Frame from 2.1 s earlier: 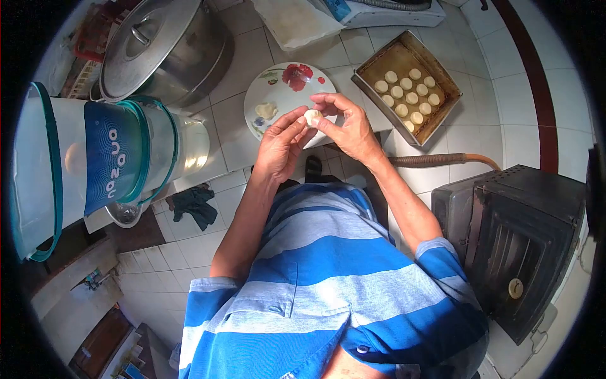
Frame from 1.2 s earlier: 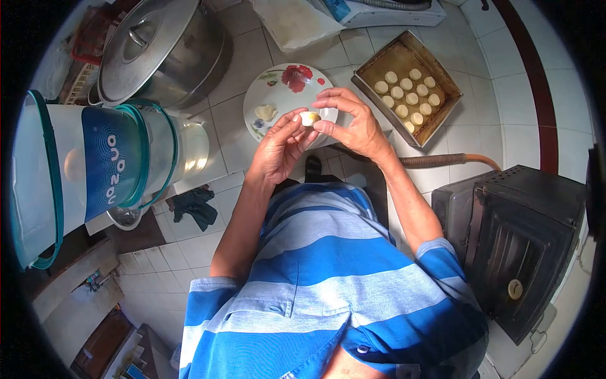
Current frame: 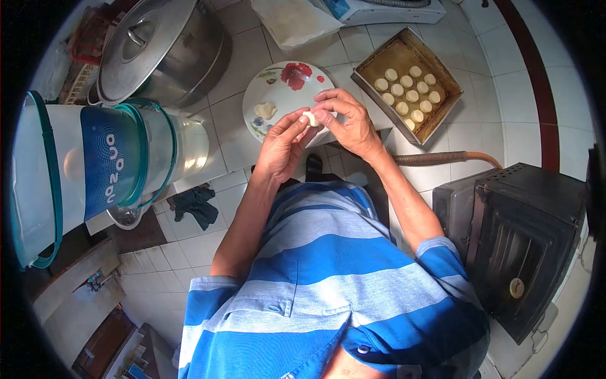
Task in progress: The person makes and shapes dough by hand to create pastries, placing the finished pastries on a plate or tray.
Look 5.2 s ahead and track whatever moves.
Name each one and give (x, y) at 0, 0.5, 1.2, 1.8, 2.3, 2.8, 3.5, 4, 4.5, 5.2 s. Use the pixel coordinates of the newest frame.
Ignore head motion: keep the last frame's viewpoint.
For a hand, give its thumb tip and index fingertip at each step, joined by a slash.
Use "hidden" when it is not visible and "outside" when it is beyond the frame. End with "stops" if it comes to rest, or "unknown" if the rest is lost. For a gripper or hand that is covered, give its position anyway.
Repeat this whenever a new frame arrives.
round filled dough ball: (312, 118) (307, 112) hidden hidden (308, 112) (296, 114) (297, 119) (298, 116) (295, 118) (300, 117)
left hand: (302, 116)/(307, 110) (271, 119)/(262, 109) (267, 117)/(256, 101) (267, 113)/(265, 105) (285, 116)/(282, 105) (283, 113)/(291, 104) (290, 118)/(295, 104) (290, 120)/(295, 107) (289, 115)/(295, 109) (305, 126)/(298, 104)
right hand: (313, 119)/(314, 106) (306, 121)/(297, 101) (270, 105)/(270, 101) (284, 101)/(286, 100) (306, 122)/(301, 99) (305, 121)/(305, 86) (309, 120)/(307, 97) (322, 124)/(302, 108) (320, 127)/(296, 112) (304, 116)/(299, 93)

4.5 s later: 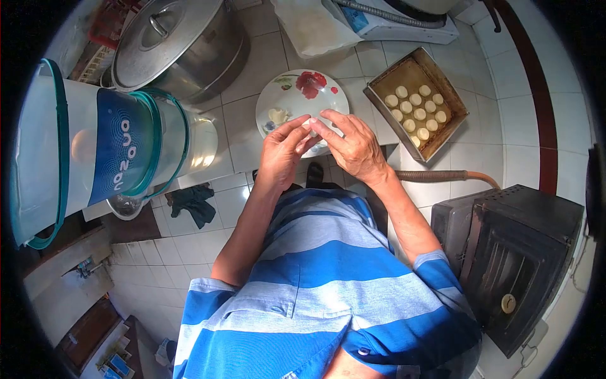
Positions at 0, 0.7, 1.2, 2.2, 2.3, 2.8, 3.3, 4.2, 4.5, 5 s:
round filled dough ball: (311, 126) (316, 126) (315, 121) (319, 127) (318, 126) (316, 126) (317, 129) (316, 132) (318, 136) (324, 144)
left hand: (305, 123)/(310, 117) (320, 135)/(314, 113) (304, 123)/(311, 113) (306, 127)/(304, 108) (305, 127)/(303, 110) (302, 126)/(311, 116) (303, 128)/(312, 120) (301, 130)/(311, 120) (304, 131)/(316, 123) (306, 135)/(321, 133)
right hand: (333, 138)/(313, 120) (320, 125)/(317, 102) (329, 136)/(318, 121) (315, 135)/(319, 105) (314, 139)/(317, 106) (315, 137)/(315, 109) (318, 128)/(320, 105) (321, 134)/(324, 108) (320, 137)/(317, 121) (326, 159)/(323, 133)

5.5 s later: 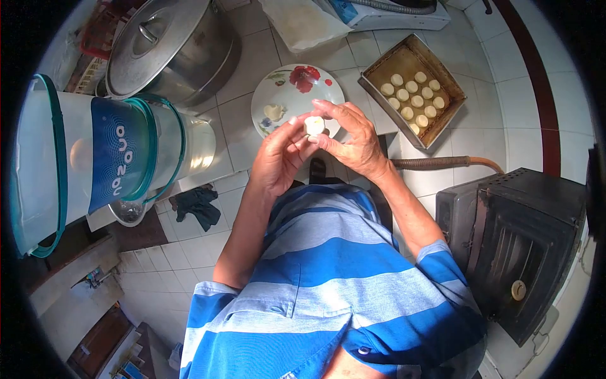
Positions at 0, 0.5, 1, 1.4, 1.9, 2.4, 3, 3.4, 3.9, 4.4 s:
left hand: (300, 123)/(313, 114) (301, 123)/(309, 113) (304, 122)/(311, 113) (301, 122)/(312, 114) (303, 124)/(311, 113) (305, 125)/(312, 116) (311, 123)/(311, 119) (308, 121)/(317, 115) (313, 124)/(309, 111) (301, 111)/(318, 104)
right hand: (314, 141)/(314, 106) (315, 126)/(315, 101) (318, 122)/(319, 95) (322, 124)/(318, 95) (324, 136)/(324, 106) (320, 130)/(317, 115) (320, 143)/(320, 109) (326, 134)/(323, 111) (323, 145)/(318, 102) (319, 138)/(320, 91)

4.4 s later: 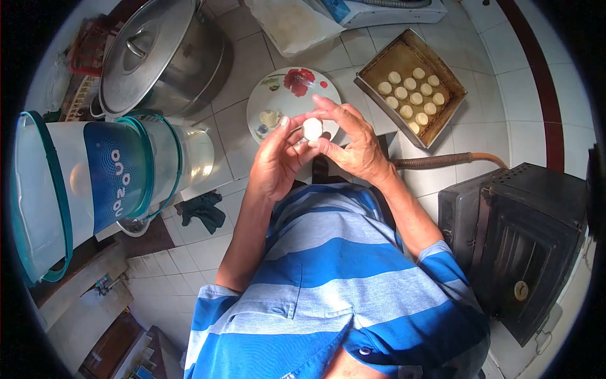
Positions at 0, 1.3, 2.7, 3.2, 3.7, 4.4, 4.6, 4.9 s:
round filled dough ball: (312, 129) (314, 132) (316, 128) (313, 126) (312, 130) (263, 151) (255, 147) (264, 135)
left hand: (293, 123)/(311, 113) (300, 131)/(310, 122) (303, 132)/(309, 113) (306, 132)/(308, 112) (303, 135)/(306, 118) (246, 152)/(260, 141) (249, 146)/(255, 135) (265, 134)/(263, 122)
right hand: (314, 148)/(311, 100) (329, 139)/(322, 127) (325, 129)/(323, 121) (323, 129)/(323, 124) (319, 129)/(322, 124) (276, 117)/(277, 114) (276, 118)/(272, 113) (283, 144)/(278, 111)

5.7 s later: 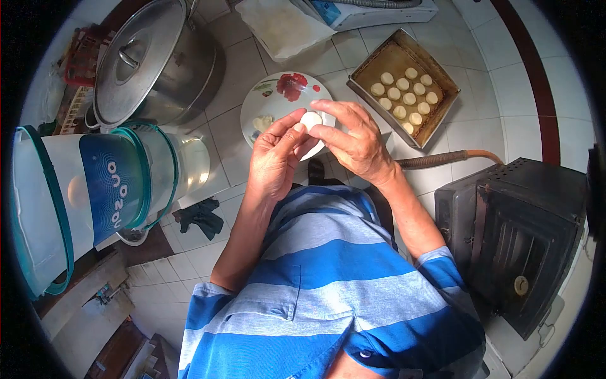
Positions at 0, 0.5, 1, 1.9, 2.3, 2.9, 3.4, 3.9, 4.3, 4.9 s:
round filled dough ball: (311, 121) (316, 124) (368, 101) (398, 70) stops
pale dough lump: (263, 122) (263, 122) (263, 122) (263, 122) (263, 130) (291, 129) (289, 137) (283, 144) (283, 131) (293, 137)
small dough piece: hidden hidden hidden hidden hidden hidden hidden (305, 117) (308, 111) (311, 102)
left hand: (296, 124)/(304, 111) (303, 128)/(307, 115) (308, 134)/(310, 123) (257, 133)/(249, 120) (268, 136)/(262, 129) (289, 129)/(292, 125) (297, 137)/(298, 129) (293, 144)/(294, 139) (279, 133)/(282, 126) (289, 133)/(293, 125)
right hand: (324, 137)/(313, 125) (322, 135)/(323, 106) (364, 108)/(371, 89) (345, 80)/(343, 73) (302, 127)/(299, 117) (300, 136)/(296, 125) (309, 143)/(301, 133) (316, 121)/(309, 117) (300, 125)/(298, 109) (300, 136)/(297, 125)

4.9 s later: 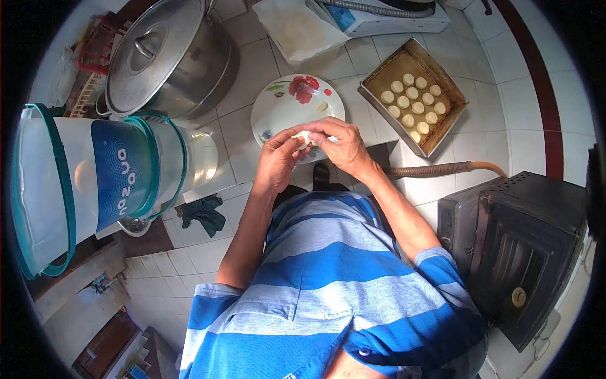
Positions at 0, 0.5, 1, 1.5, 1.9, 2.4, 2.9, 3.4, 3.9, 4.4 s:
pale dough lump: (303, 138) (302, 147) (303, 147) (289, 96) stops
small dough piece: hidden hidden (328, 127) (341, 136) (306, 128) (304, 127) (303, 126) (298, 123) (296, 121) (301, 122)
left hand: (299, 135)/(303, 127) (308, 150)/(311, 143) (309, 149)/(311, 147) (290, 103)/(291, 89) (278, 128)/(271, 114) (309, 146)/(299, 124) (308, 145)/(300, 124) (303, 140)/(295, 119) (303, 141)/(292, 118) (297, 142)/(290, 120)
right hand: (310, 138)/(308, 127) (318, 154)/(312, 148) (331, 136)/(326, 129) (343, 139)/(342, 133) (309, 130)/(306, 125) (318, 131)/(308, 120) (319, 137)/(304, 123) (317, 135)/(304, 120) (312, 135)/(299, 118) (308, 142)/(300, 126)

